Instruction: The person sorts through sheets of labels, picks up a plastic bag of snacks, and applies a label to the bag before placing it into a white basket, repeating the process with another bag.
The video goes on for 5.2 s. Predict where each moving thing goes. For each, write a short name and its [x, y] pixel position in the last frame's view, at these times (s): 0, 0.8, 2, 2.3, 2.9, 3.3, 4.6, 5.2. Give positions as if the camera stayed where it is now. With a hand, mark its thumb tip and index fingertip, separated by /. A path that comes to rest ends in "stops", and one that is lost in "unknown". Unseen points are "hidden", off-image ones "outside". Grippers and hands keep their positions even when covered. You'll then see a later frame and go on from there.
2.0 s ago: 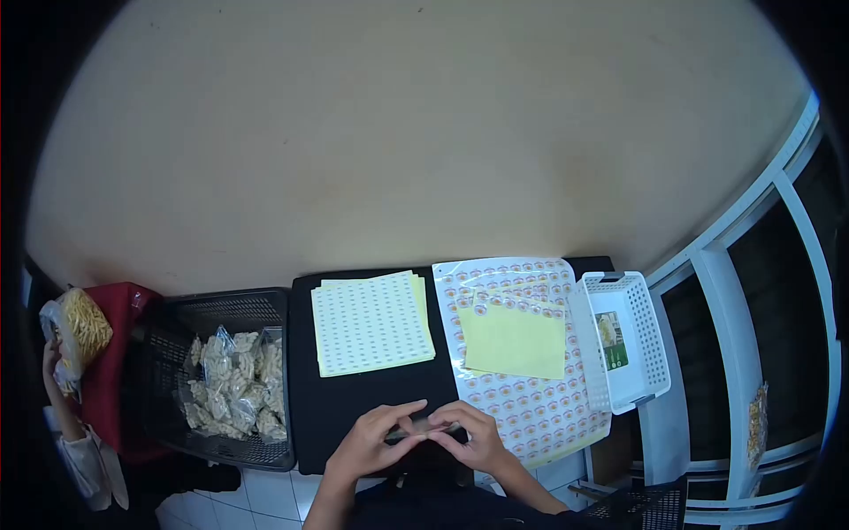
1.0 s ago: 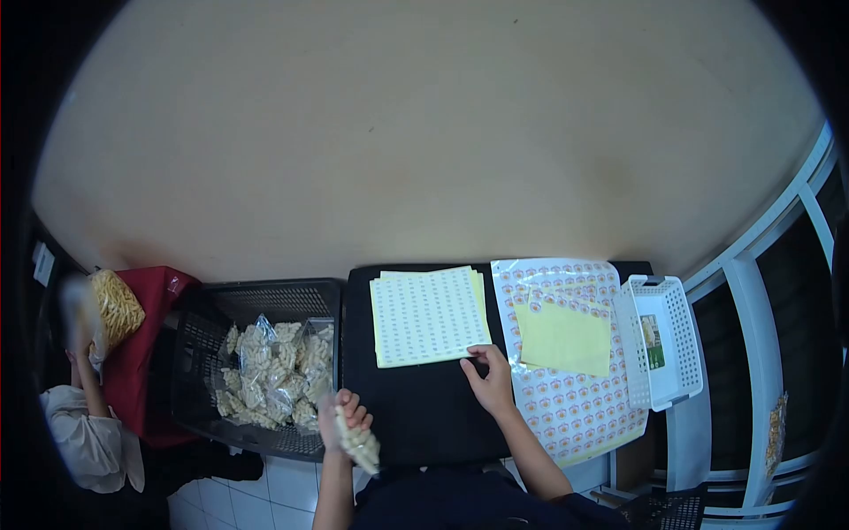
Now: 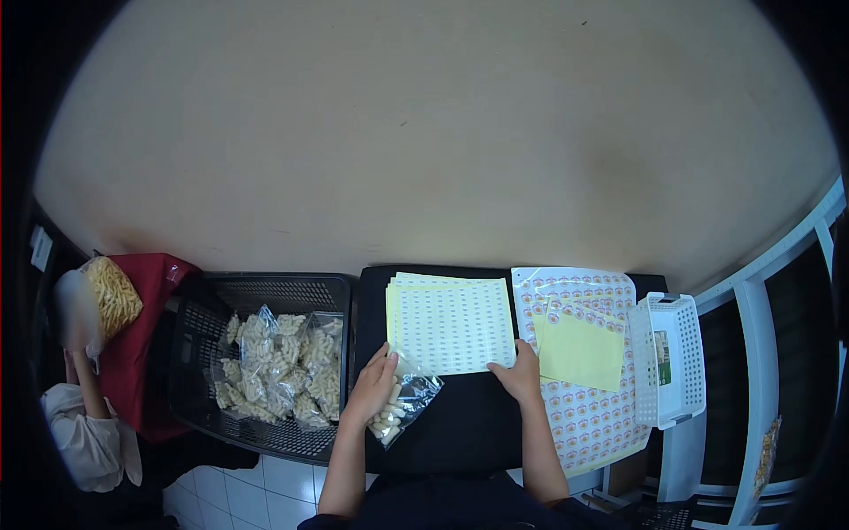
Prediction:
clear bag of white snacks: [402, 401] [417, 407] [450, 450] stops
stack of small-label sheets: [451, 325] [447, 325] [510, 377] [501, 374] [551, 341] [521, 342] [489, 368] [489, 412]
left hand: [391, 353]/[395, 357] [392, 363]/[399, 365] [410, 402]/[400, 379] [439, 427]/[433, 404] [441, 389]/[412, 358] [445, 375]/[435, 345] [435, 373]/[429, 354] [426, 414]/[418, 413]
right hand: [492, 363]/[509, 344] [468, 367]/[494, 337] [553, 399]/[559, 381] [544, 397]/[548, 383] [586, 378]/[590, 367] [562, 378]/[563, 365] [550, 403]/[552, 402] [541, 405]/[551, 407]

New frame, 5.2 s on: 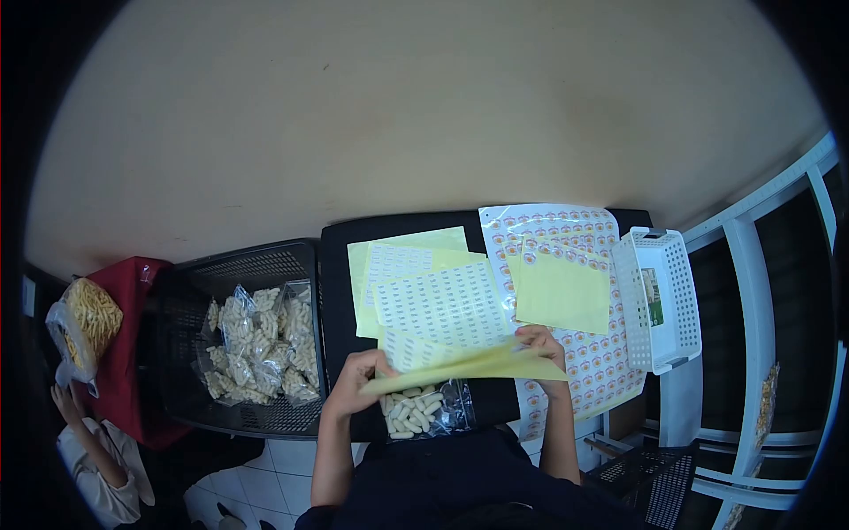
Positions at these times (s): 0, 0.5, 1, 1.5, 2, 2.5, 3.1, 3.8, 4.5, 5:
clear bag of white snacks: [427, 411] [427, 411] [427, 411] [427, 411] [427, 411] [427, 411] [427, 411] [427, 411] [427, 411] [462, 413]
stack of small-label sheets: [464, 367] [440, 401] [436, 399] [427, 411] [417, 402] [417, 406] [430, 404] [436, 391] [414, 270] [411, 270]
full sheet of small labels: [442, 307] [442, 307] [432, 315] [431, 359] hidden hidden hidden hidden hidden hidden
half-used sheet of small labels: [405, 262] [405, 262] [405, 262] [405, 262] [411, 285] [378, 372] [414, 380] [449, 382] hidden hidden
nearly empty yellow label sheet: [411, 238] [411, 238] [411, 238] [411, 238] [411, 238] [411, 238] [417, 257] [470, 319] stops
yellow sheet with few round stickers: [561, 289] [561, 289] [561, 289] [561, 289] [561, 289] [561, 289] [561, 289] [561, 289] [577, 294] [598, 276]
left hand: [397, 375]/[387, 376] [386, 414]/[374, 400] [371, 411]/[371, 399] [375, 392]/[368, 386] [354, 388]/[343, 383] [349, 379]/[353, 364] [369, 417]/[366, 386] [377, 425]/[381, 414] [363, 258]/[320, 239] [436, 404]/[432, 372]
right hand: [522, 355]/[533, 356] [509, 341]/[512, 319] [470, 320]/[475, 281] [480, 383]/[482, 363] [455, 317]/[472, 269] [494, 424]/[448, 390] [456, 303]/[467, 287] [517, 332]/[509, 315] [525, 322]/[550, 298] [612, 303]/[603, 303]

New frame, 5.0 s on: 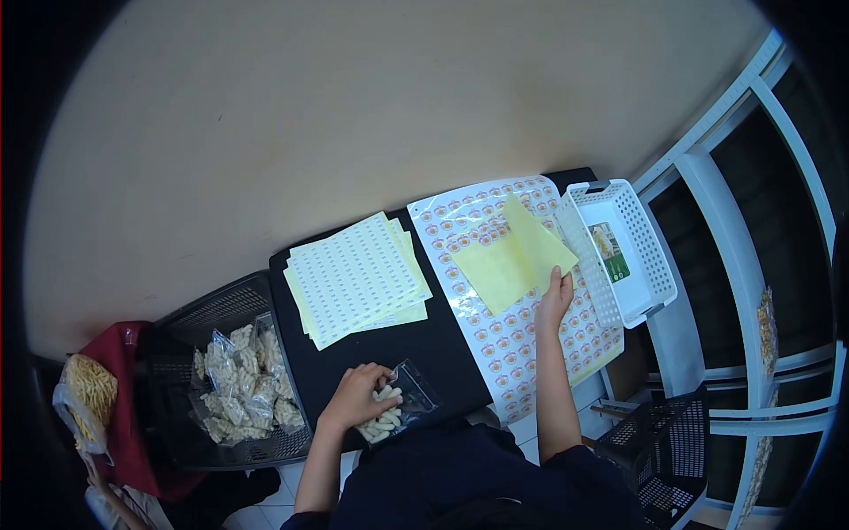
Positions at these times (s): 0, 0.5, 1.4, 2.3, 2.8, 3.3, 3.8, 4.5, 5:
clear bag of white snacks: [394, 404] [382, 368] [423, 285] [432, 269] [442, 294] [376, 370] stops
yellow sheet with few round stickers: [537, 242] [515, 271] [519, 274] [521, 275] [514, 276] stops
round logo sticker: hidden hidden [464, 251] [469, 268] [484, 265] [419, 296] [402, 328] [378, 373] [387, 372]
left hand: [399, 403]/[389, 372] [359, 342]/[367, 347] [426, 241]/[454, 244] [423, 232]/[460, 245] [420, 260]/[444, 266] [362, 361]/[352, 339] [371, 366]/[371, 342] [371, 367]/[371, 344] [388, 375]/[374, 346]
right hand: [559, 266]/[550, 269] [493, 282]/[496, 277] [474, 267]/[465, 254] [476, 269]/[477, 268] [482, 270]/[487, 266] [406, 351]/[427, 303] [392, 364]/[395, 358] [383, 368]/[384, 360] [386, 369]/[384, 344]

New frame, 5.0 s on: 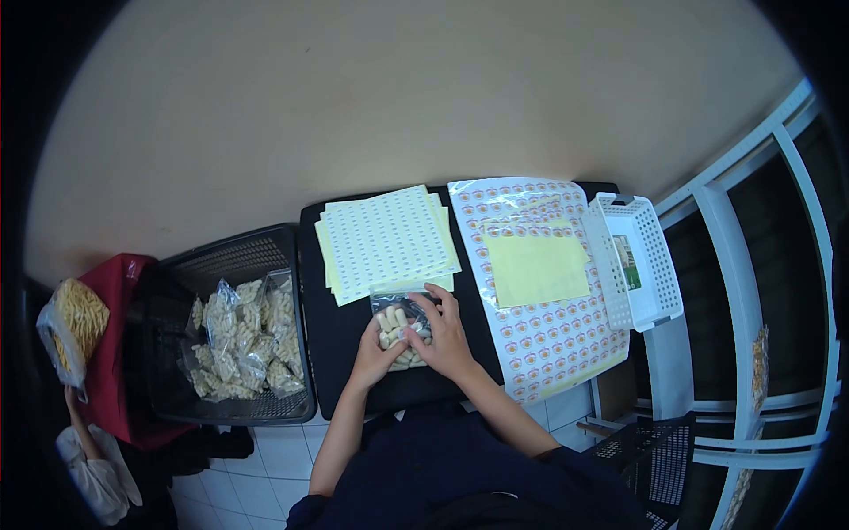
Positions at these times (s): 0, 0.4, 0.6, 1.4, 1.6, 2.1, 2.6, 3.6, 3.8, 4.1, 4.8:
clear bag of white snacks: [402, 330] [403, 330] [403, 330] [396, 328] [394, 330] [398, 327] [406, 308] [378, 340] [407, 342] stops
yellow sheet with few round stickers: [537, 268] [537, 268] [537, 268] [537, 268] [537, 268] [549, 231] [530, 257] stops
large sheet of round stickers: [547, 313] [547, 313] [547, 313] [547, 313] [547, 313] [556, 215] [536, 304] [530, 290] stops
white plastic basket: [634, 261] [634, 261] [639, 260] [638, 237] stops
round logo sticker: [410, 334] [407, 334] [408, 336] [409, 334] [403, 339] [401, 330] [409, 310] [382, 349] [406, 353] stops
left hand: [409, 338]/[399, 308] [410, 335]/[401, 315] [407, 328]/[401, 320] [392, 316]/[393, 315] [386, 317]/[390, 316] [392, 317]/[395, 315] [399, 294]/[403, 291] [386, 344]/[369, 329] [397, 344]/[376, 307] [364, 280]/[360, 253] [337, 236]/[334, 241]
right hand: [410, 330]/[414, 303] [565, 290]/[601, 266] [622, 308]/[637, 297] [556, 295]/[591, 263] [503, 387]/[513, 322] [601, 307]/[596, 296] [487, 357]/[494, 341] [407, 291]/[402, 248] [409, 282]/[407, 255] [408, 254]/[409, 248] [429, 277]/[433, 241]

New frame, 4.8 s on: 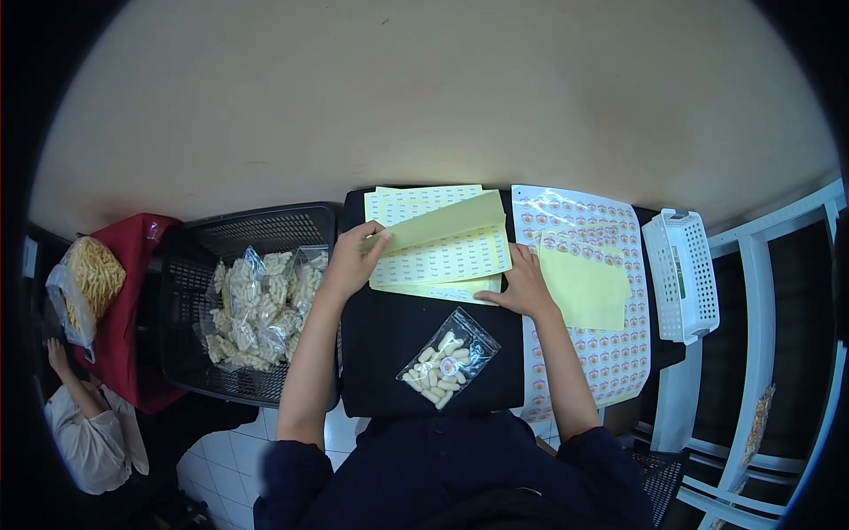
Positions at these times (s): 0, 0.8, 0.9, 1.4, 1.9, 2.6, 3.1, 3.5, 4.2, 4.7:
stack of small-label sheets: [438, 238] [435, 221] [438, 228] [443, 233] [438, 238] [425, 243] [421, 236] [422, 234] [501, 228] [501, 228]
single sheet of small labels: hidden hidden hidden hidden hidden hidden hidden [462, 258] [627, 230] [452, 241]
left hand: [390, 237]/[385, 239] [415, 255]/[414, 236] [412, 249]/[415, 232] [428, 278]/[426, 242] [419, 266]/[427, 250] [398, 297]/[408, 280] [427, 283]/[420, 255] [420, 278]/[423, 248] [437, 286]/[445, 275] [326, 259]/[332, 249]
right hand: [480, 290]/[490, 253] [491, 215]/[492, 214] [501, 218]/[502, 221] [496, 241]/[512, 236] [520, 249]/[529, 236] [491, 263]/[506, 246] [475, 267]/[494, 247] [481, 228]/[486, 228] [649, 273]/[647, 268] [501, 241]/[502, 233]

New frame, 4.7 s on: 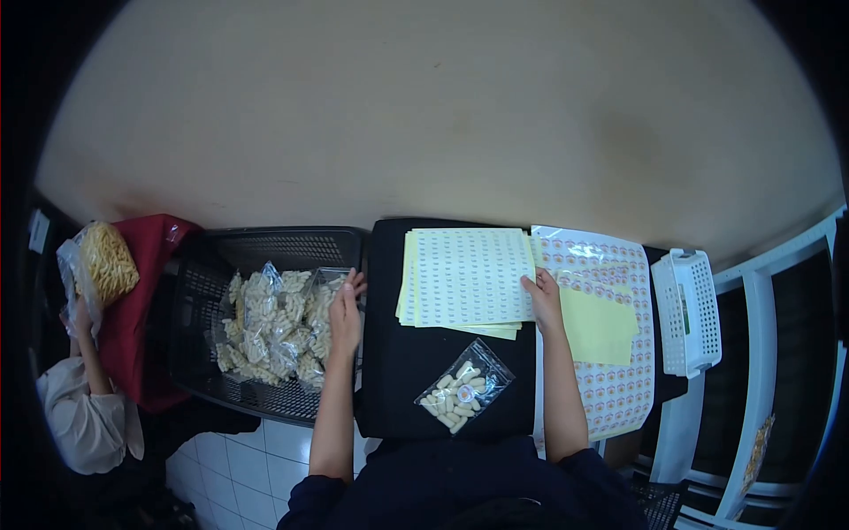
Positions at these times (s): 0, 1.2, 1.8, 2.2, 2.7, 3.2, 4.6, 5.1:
stack of small-label sheets: [458, 326] [458, 326] [458, 326] [467, 278] [464, 286] [475, 264] [465, 260] [468, 262]
left hand: [354, 285]/[359, 275] [422, 256]/[429, 250] [422, 244]/[418, 231] [422, 278]/[383, 250] [417, 287]/[411, 270] [411, 273]/[404, 250] [421, 279]/[401, 242] [470, 371]/[464, 352]
right hand: [520, 278]/[521, 271] [431, 253]/[434, 239] [455, 262]/[461, 249] [521, 283]/[554, 263] [511, 293]/[546, 262] [529, 283]/[578, 250] [504, 285]/[547, 254] [494, 367]/[524, 317]

